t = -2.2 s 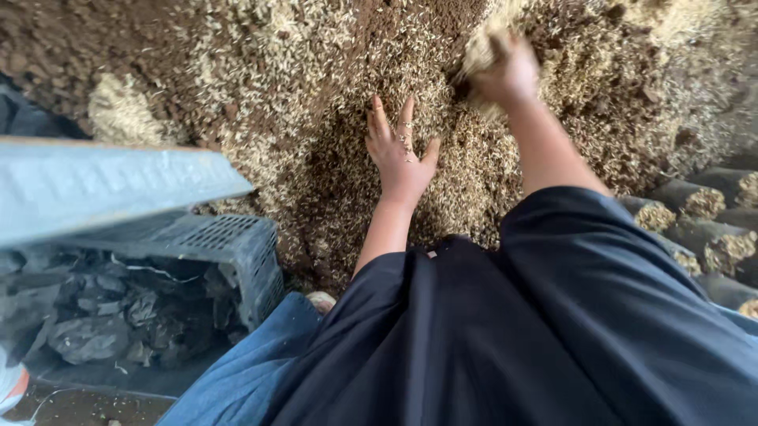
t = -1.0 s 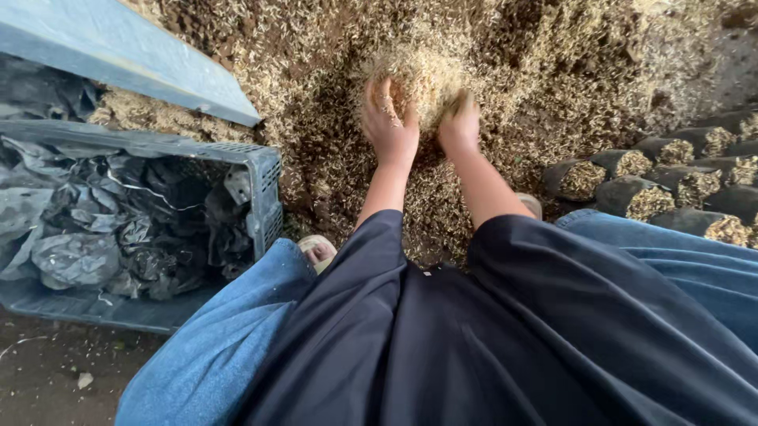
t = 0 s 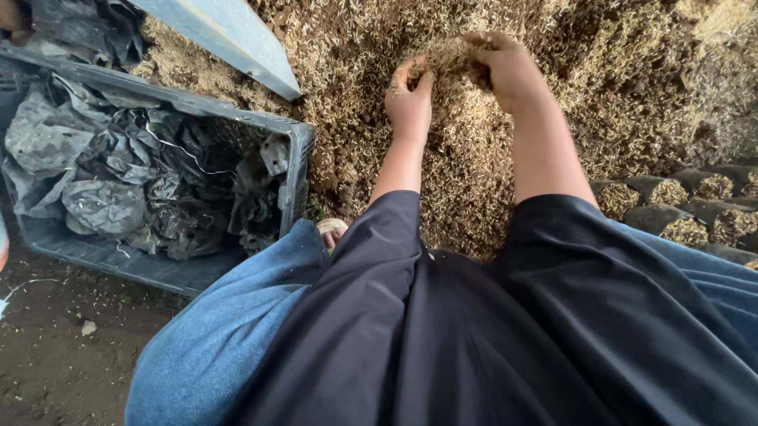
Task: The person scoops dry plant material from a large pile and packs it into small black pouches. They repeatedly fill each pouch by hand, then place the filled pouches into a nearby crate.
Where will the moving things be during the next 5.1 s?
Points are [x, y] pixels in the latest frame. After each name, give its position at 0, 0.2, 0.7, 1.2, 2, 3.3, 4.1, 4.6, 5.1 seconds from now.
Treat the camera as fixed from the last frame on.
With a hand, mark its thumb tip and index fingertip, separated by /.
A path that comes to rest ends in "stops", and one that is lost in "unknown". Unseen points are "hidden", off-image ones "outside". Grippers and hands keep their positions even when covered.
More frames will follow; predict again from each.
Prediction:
left hand: [432, 72]/[425, 61] [424, 81]/[421, 61] [427, 72]/[396, 65] [406, 71]/[371, 76] [406, 53]/[410, 60] [403, 84]/[359, 92] [419, 61]/[414, 51] [398, 111]/[361, 116] [452, 95]/[414, 101]
right hand: [480, 50]/[470, 46] [490, 44]/[471, 23] [438, 20]/outside [499, 26]/[507, 26] [522, 11]/[513, 26] [525, 52]/[548, 63] [509, 34]/[509, 32] [526, 75]/[531, 93] [482, 85]/[500, 101]

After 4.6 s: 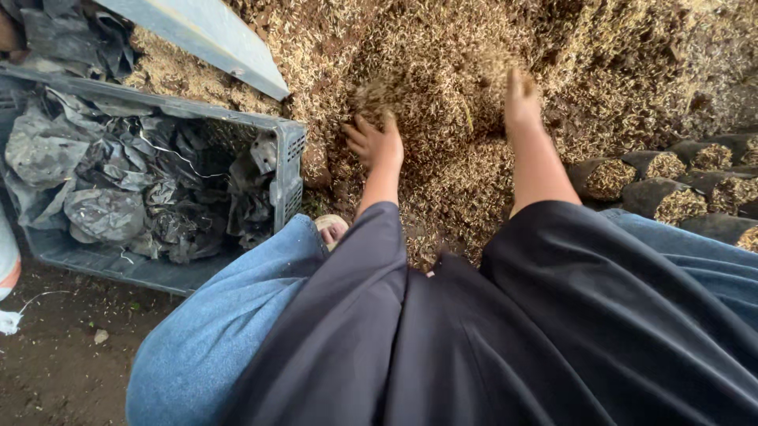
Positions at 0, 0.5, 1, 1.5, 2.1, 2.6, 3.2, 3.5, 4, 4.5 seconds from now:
left hand: [389, 105]/[355, 113] [442, 86]/[406, 95] [412, 92]/[379, 105] [454, 105]/[417, 101] [451, 48]/[415, 17] [475, 42]/outside [463, 42]/[453, 3] [422, 53]/[402, 44] [419, 69]/[391, 57] [414, 87]/[385, 98]
right hand: [513, 60]/[521, 78] [469, 72]/[491, 88] [480, 79]/[514, 82] [466, 104]/[486, 105] [541, 8]/outside unknown

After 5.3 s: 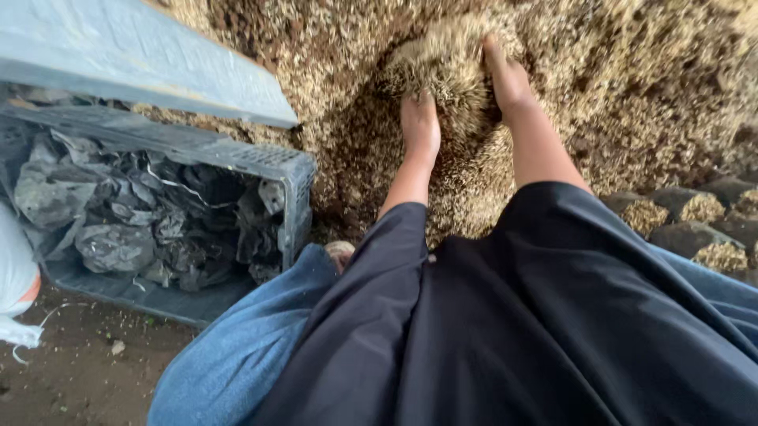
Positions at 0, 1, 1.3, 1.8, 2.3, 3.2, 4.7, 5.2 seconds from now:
left hand: [424, 83]/[406, 86] [450, 105]/[442, 102] [431, 160]/[398, 179] [430, 86]/[396, 69] [464, 62]/[453, 38] [431, 88]/[433, 59] [432, 176]/[422, 144] [412, 150]/[409, 146]
right hand: [487, 37]/[508, 54] [511, 90]/[520, 96] [489, 144]/[516, 152] [526, 60]/[538, 59] [487, 45]/[517, 21] [494, 66]/[493, 37] [468, 113]/[464, 106] [515, 51]/[528, 47]

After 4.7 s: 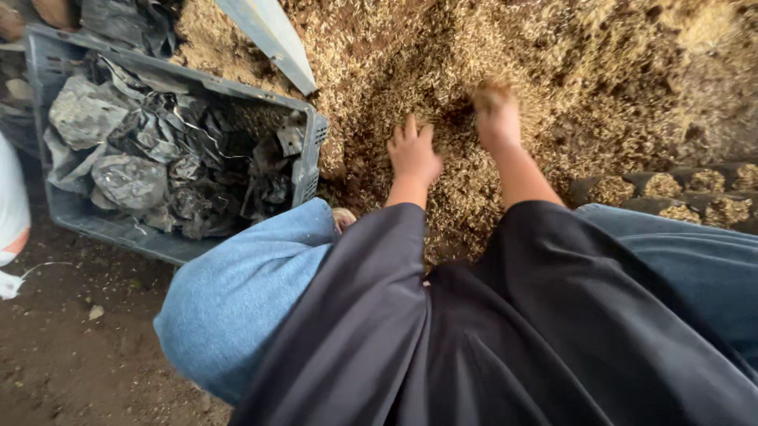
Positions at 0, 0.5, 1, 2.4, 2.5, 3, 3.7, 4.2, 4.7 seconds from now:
small black plastic pouch: hidden hidden hidden [206, 133] [211, 128] [343, 91] [464, 107] [483, 105] [477, 106]
left hand: [436, 154]/[429, 125] [421, 125]/[419, 124] [381, 75]/[376, 59] [198, 142]/[198, 147] [198, 141]/[198, 144] [316, 106]/[319, 105] [445, 107]/[442, 106] [457, 105]/[459, 107] [458, 105]/[454, 99]
right hand: [474, 97]/[470, 93] [516, 50]/[526, 50] [440, 60]/[442, 40] [265, 121]/[256, 120] [268, 117]/[260, 115] [370, 68]/[370, 70] [483, 115]/[490, 109] [488, 131]/[486, 134] [491, 108]/[493, 120]

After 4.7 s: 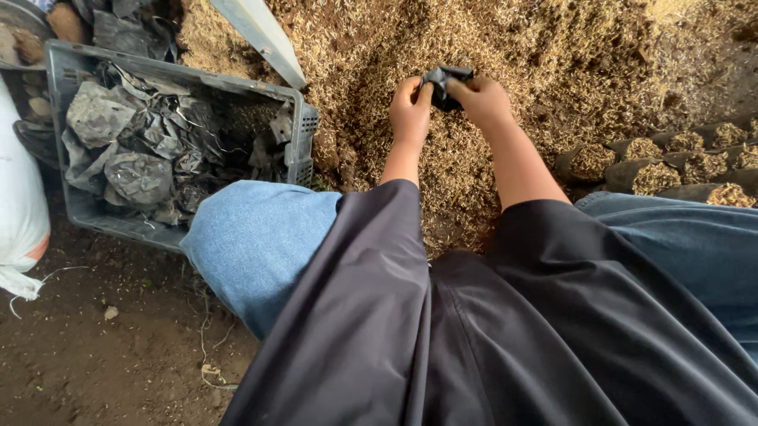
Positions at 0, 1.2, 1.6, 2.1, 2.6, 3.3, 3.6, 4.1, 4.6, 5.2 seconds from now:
small black plastic pouch: [447, 88] [465, 99] [465, 107] [448, 101] [444, 103] [453, 94] [450, 95] [442, 105] [448, 111] [440, 102]
left hand: [429, 88]/[426, 84] [441, 97]/[438, 99] [442, 110]/[445, 109] [422, 79]/[427, 102] [419, 93]/[422, 98] [429, 88]/[427, 83] [424, 91]/[423, 88] [420, 102]/[418, 99] [438, 105]/[430, 99] [421, 77]/[419, 80]
right hand: [459, 87]/[463, 99] [481, 67]/[467, 79] [482, 73]/[468, 81] [433, 130]/[428, 118] [440, 139]/[443, 135] [481, 58]/[454, 75] [488, 64]/[455, 69] [454, 98]/[442, 90] [449, 102]/[446, 100] [482, 72]/[506, 69]

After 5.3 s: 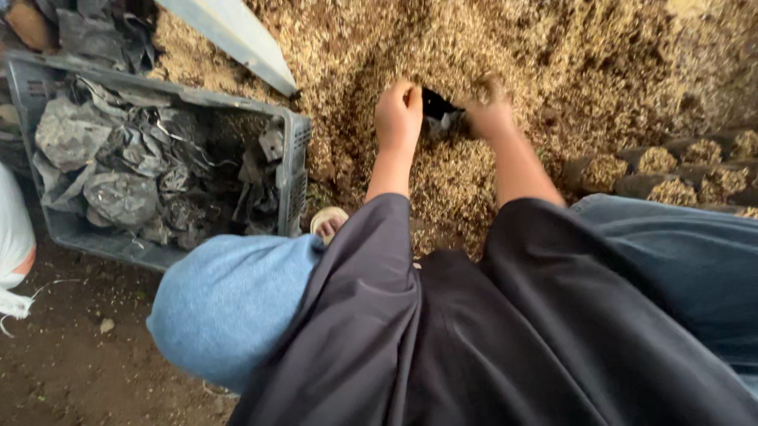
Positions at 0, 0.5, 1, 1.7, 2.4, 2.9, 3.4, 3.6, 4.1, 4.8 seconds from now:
left hand: [420, 86]/[415, 90] [429, 85]/[422, 95] [422, 96]/[417, 90] [437, 102]/[430, 97] [431, 118]/[426, 135] [424, 111]/[416, 119] [429, 126]/[414, 117] [439, 137]/[407, 115] [433, 130]/[400, 102] [433, 121]/[412, 110]
right hand: [471, 110]/[484, 79] [452, 73]/[466, 53] [462, 112]/[459, 96] [450, 105]/[461, 71] [441, 95]/[440, 79] [462, 100]/[467, 96] [458, 139]/[459, 97] [472, 115]/[471, 102] [453, 96]/[447, 79] [452, 65]/[459, 32]

